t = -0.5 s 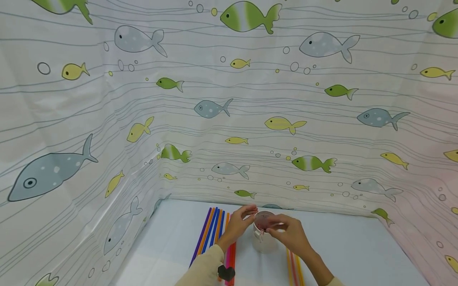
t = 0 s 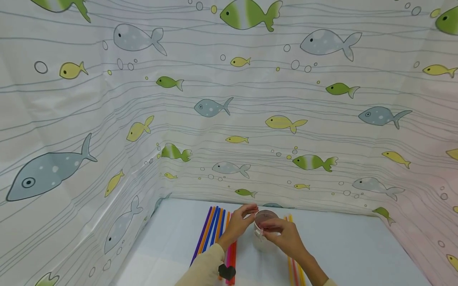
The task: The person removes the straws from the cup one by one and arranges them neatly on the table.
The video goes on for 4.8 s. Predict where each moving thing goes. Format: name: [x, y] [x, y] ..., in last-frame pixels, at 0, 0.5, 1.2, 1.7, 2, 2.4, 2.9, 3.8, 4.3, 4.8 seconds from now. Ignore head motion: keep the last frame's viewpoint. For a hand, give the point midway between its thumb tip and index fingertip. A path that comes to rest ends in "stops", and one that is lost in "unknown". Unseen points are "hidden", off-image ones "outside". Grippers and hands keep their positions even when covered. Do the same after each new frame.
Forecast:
pinkish-red plastic straw: [262, 230] [262, 229] [270, 209] [290, 186] [300, 186] [305, 196] [306, 218] [304, 244] [300, 245] [299, 246]
right hand: [259, 231] [258, 231] [269, 209] [288, 188] [297, 183] [302, 189] [303, 206] [300, 232] [296, 237] [295, 238]

